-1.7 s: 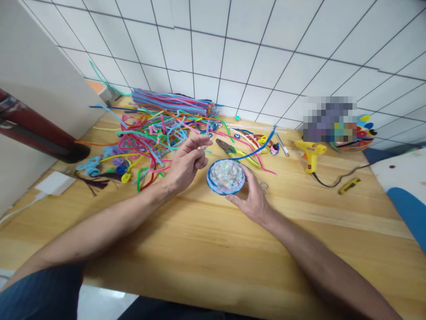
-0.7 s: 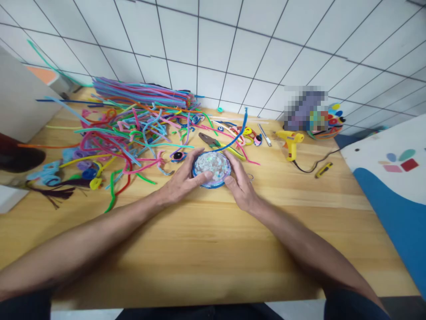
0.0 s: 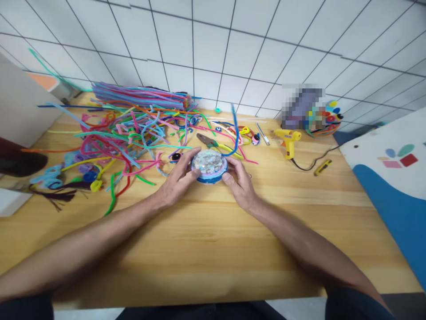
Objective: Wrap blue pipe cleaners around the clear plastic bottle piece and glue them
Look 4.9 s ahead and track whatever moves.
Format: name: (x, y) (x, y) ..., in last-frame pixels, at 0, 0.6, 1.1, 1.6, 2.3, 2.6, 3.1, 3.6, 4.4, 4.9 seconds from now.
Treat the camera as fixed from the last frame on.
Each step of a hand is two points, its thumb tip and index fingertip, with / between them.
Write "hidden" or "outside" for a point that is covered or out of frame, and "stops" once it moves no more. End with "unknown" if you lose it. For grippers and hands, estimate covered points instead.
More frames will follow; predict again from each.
plastic bottle piece wrapped in pipe cleaners: (209, 166) (209, 166) (210, 166) (209, 166) (215, 172) (215, 172) (212, 171) (213, 174) stops
left hand: (204, 171)/(203, 151) (204, 172)/(202, 148) (209, 173)/(207, 151) (211, 177)/(204, 151) (220, 204)/(211, 151) (219, 203)/(205, 148) (215, 187)/(214, 153) (217, 189)/(218, 157) (214, 190)/(218, 159) (216, 193)/(219, 159)
right hand: (222, 174)/(221, 158) (219, 179)/(223, 159) (216, 177)/(219, 159) (217, 177)/(226, 176) (223, 178)/(225, 157) (223, 178)/(224, 157) (222, 181)/(224, 158) (220, 175)/(222, 172) stops

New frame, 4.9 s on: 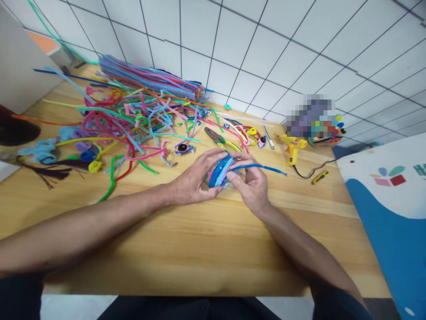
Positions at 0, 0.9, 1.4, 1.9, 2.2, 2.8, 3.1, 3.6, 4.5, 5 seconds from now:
left hand: (221, 189)/(230, 155) (221, 191)/(231, 157) (222, 188)/(231, 157) (222, 189)/(232, 160) (222, 188)/(232, 159) (222, 188)/(230, 154) (221, 183)/(226, 151) (220, 184)/(226, 151) (219, 182)/(224, 150) (220, 181)/(224, 148)

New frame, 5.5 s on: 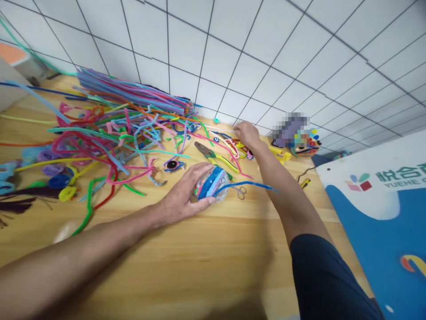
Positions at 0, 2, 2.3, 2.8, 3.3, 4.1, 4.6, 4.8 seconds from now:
yellow hot glue gun: (281, 155) hidden (279, 224) (261, 227) (248, 225) (227, 217) stops
left hand: (213, 199)/(216, 166) (211, 194)/(210, 163) (210, 192)/(208, 161) (211, 194)/(208, 160) (214, 199)/(210, 161) stops

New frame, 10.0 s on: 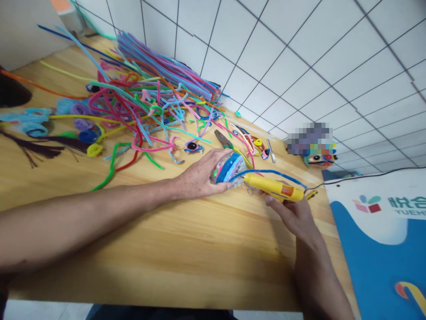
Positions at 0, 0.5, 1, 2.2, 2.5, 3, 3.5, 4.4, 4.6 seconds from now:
yellow hot glue gun: (274, 187) (273, 188) (274, 187) (270, 190) (273, 188) (275, 188) (271, 188) (271, 188) (286, 182)
right hand: (262, 195)/(257, 191) (262, 196)/(257, 192) (263, 195)/(257, 191) (262, 198)/(257, 196) (262, 196)/(257, 192) (263, 195)/(258, 191) (262, 196)/(257, 193) (261, 196)/(256, 193) (272, 187)/(269, 186)

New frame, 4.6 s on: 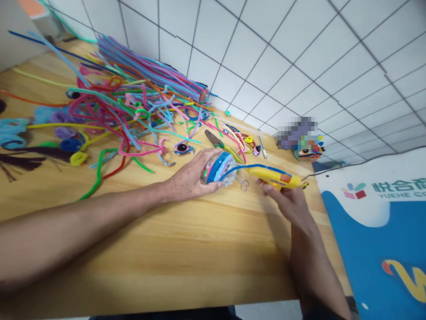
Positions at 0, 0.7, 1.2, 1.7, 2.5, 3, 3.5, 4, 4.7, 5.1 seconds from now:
yellow hot glue gun: (274, 177) (286, 156) stops
right hand: (262, 183)/(260, 182) (280, 159)/(280, 161) (240, 178)/(241, 164) (228, 170)/(229, 170) stops

